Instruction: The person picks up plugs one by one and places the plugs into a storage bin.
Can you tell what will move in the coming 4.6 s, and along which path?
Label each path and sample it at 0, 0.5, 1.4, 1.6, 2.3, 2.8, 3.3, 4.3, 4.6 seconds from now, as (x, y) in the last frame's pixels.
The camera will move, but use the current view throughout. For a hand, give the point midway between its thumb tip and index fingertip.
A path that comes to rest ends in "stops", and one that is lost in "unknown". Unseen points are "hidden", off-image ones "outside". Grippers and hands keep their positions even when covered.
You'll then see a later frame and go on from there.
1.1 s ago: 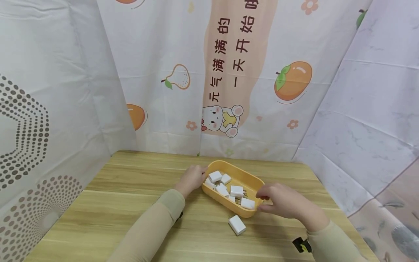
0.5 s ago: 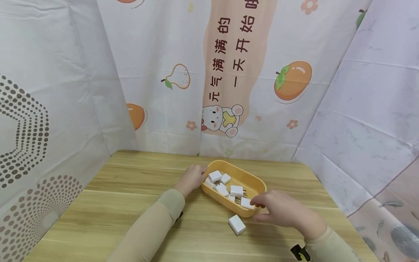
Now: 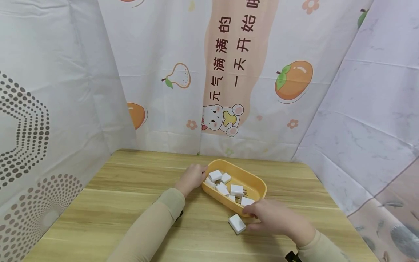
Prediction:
white plug adapter: (237, 224) (237, 224) (234, 223) (233, 223) (234, 224) (234, 224) (235, 224) (238, 210) (240, 204)
right hand: (250, 226) (244, 231) (238, 229) (235, 228) (243, 232) (242, 232) (242, 231) (243, 214) (245, 209)

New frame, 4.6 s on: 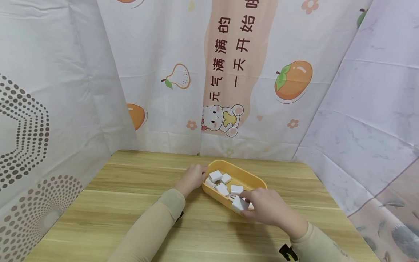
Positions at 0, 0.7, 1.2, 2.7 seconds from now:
white plug adapter: (240, 205) (249, 187) (253, 182) (252, 192)
right hand: (246, 209) (254, 192) (259, 187) (258, 186)

